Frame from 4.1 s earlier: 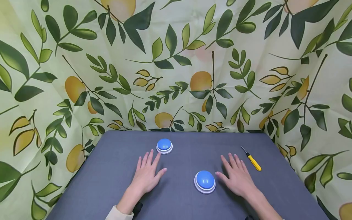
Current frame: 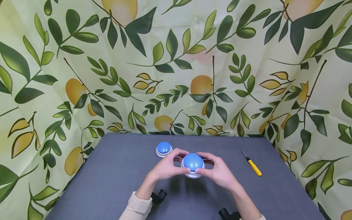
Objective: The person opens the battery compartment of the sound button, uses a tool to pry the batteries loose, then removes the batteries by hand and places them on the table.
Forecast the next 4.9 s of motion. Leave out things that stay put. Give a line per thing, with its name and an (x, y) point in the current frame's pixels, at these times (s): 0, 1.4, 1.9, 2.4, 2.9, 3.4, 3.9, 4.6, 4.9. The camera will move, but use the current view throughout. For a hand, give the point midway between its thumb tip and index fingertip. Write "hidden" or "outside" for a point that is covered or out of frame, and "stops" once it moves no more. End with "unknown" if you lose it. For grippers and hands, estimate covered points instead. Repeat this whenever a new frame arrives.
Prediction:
blue and white sound button: (193, 165) (190, 159) (189, 157) (188, 156) (189, 157) (190, 159) stops
left hand: (191, 164) (189, 161) (189, 159) (188, 157) (187, 157) (189, 159) (192, 157) (196, 162) (195, 161)
right hand: (198, 163) (196, 157) (197, 155) (194, 157) (195, 156) (197, 155) (199, 155) (197, 157) (196, 158)

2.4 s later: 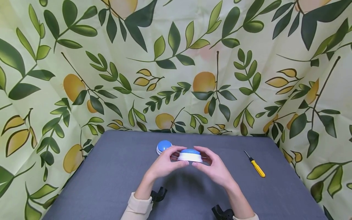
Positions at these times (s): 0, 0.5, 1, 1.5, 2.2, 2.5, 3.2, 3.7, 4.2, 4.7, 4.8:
blue and white sound button: (190, 156) (190, 157) (192, 159) (194, 160) (193, 161) (192, 161) (193, 160) (194, 161) (195, 162) stops
left hand: (189, 157) (189, 157) (190, 160) (194, 157) (198, 163) (197, 162) (196, 160) (197, 162) (200, 163) stops

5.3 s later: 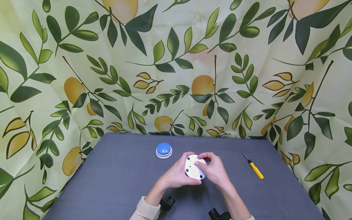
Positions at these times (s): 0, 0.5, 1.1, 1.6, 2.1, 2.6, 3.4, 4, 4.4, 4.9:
small white battery cover: (196, 160) (196, 159) (193, 159) (191, 159) (191, 159) (193, 159) (199, 150) (206, 143) (206, 146) (207, 150)
right hand: (199, 162) (200, 161) (198, 161) (196, 162) (196, 161) (198, 160) (204, 150) (211, 143) (211, 145) (212, 149)

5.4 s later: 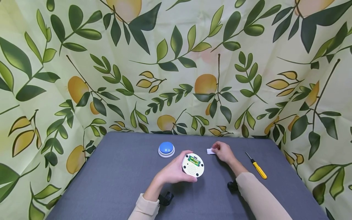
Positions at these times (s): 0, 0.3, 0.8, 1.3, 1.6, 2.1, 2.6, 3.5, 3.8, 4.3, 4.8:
yellow-handled screwdriver: (256, 166) (256, 166) (256, 166) (256, 166) (256, 166) (256, 166) (256, 166) (256, 166) (257, 166) (256, 163) (248, 161)
right hand: (215, 150) (214, 150) (216, 150) (220, 151) (225, 154) (240, 160) (254, 165) (263, 171) (263, 172) (264, 167) (254, 161)

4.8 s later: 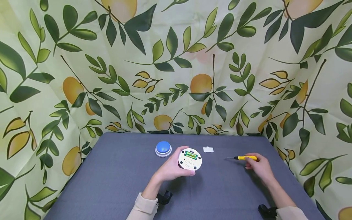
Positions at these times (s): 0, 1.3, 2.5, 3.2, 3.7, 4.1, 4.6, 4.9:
blue and white sound button: (190, 160) (189, 161) (189, 161) (191, 164) (191, 166) (191, 167) (189, 166) (188, 165)
yellow-handled screwdriver: (243, 158) (225, 152) (217, 151) (218, 151) (216, 154) stops
left hand: (194, 161) (193, 162) (192, 163) (194, 166) (195, 168) (195, 169) (194, 167) (193, 166)
right hand: (248, 158) (232, 151) (224, 150) (224, 148) (219, 151) (220, 152) (221, 153) (222, 155)

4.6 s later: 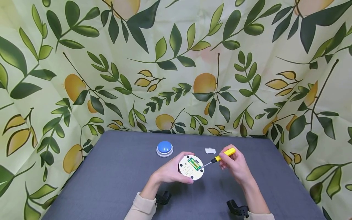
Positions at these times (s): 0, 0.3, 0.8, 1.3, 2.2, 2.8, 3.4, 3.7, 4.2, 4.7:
yellow-handled screwdriver: (219, 158) (220, 158) (220, 157) (218, 155) (208, 149) (205, 148) stops
right hand: (224, 156) (225, 157) (225, 157) (223, 156) (210, 149) (206, 145) stops

